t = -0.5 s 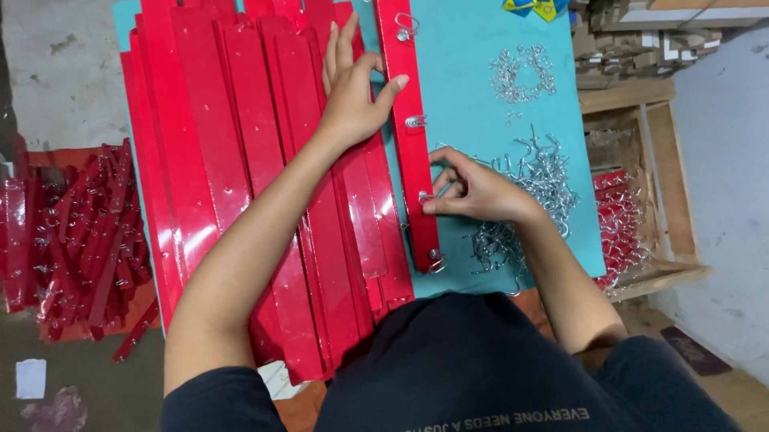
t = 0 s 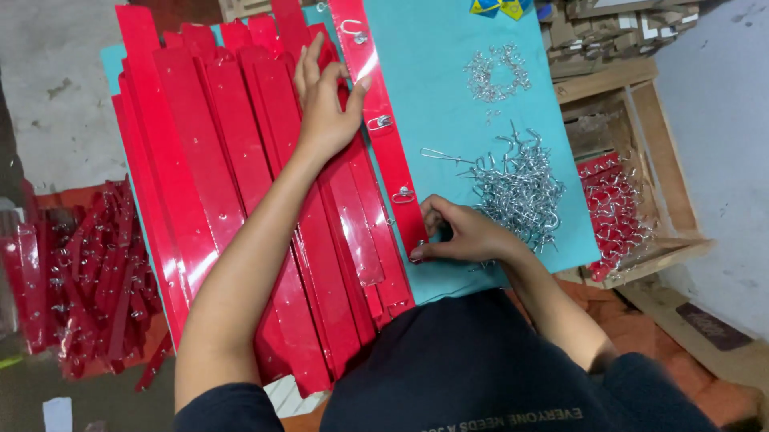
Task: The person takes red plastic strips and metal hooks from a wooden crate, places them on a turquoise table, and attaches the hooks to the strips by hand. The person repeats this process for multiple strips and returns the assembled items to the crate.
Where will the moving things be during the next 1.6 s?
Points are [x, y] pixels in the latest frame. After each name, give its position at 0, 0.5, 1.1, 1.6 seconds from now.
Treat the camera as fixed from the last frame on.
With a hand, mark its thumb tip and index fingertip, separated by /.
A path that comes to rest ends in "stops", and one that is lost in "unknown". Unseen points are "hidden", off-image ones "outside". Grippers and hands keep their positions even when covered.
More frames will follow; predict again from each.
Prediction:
red plastic strip with metal hooks: [379, 120] [405, 87] [634, 100] [658, 131]
left hand: [364, 81]/[349, 87] [393, 46]/[377, 40] [642, 93]/[632, 42] [655, 129]/[649, 113]
right hand: [417, 256]/[418, 227] [427, 250]/[421, 220] [589, 227]/[581, 193] [674, 143]/[644, 152]

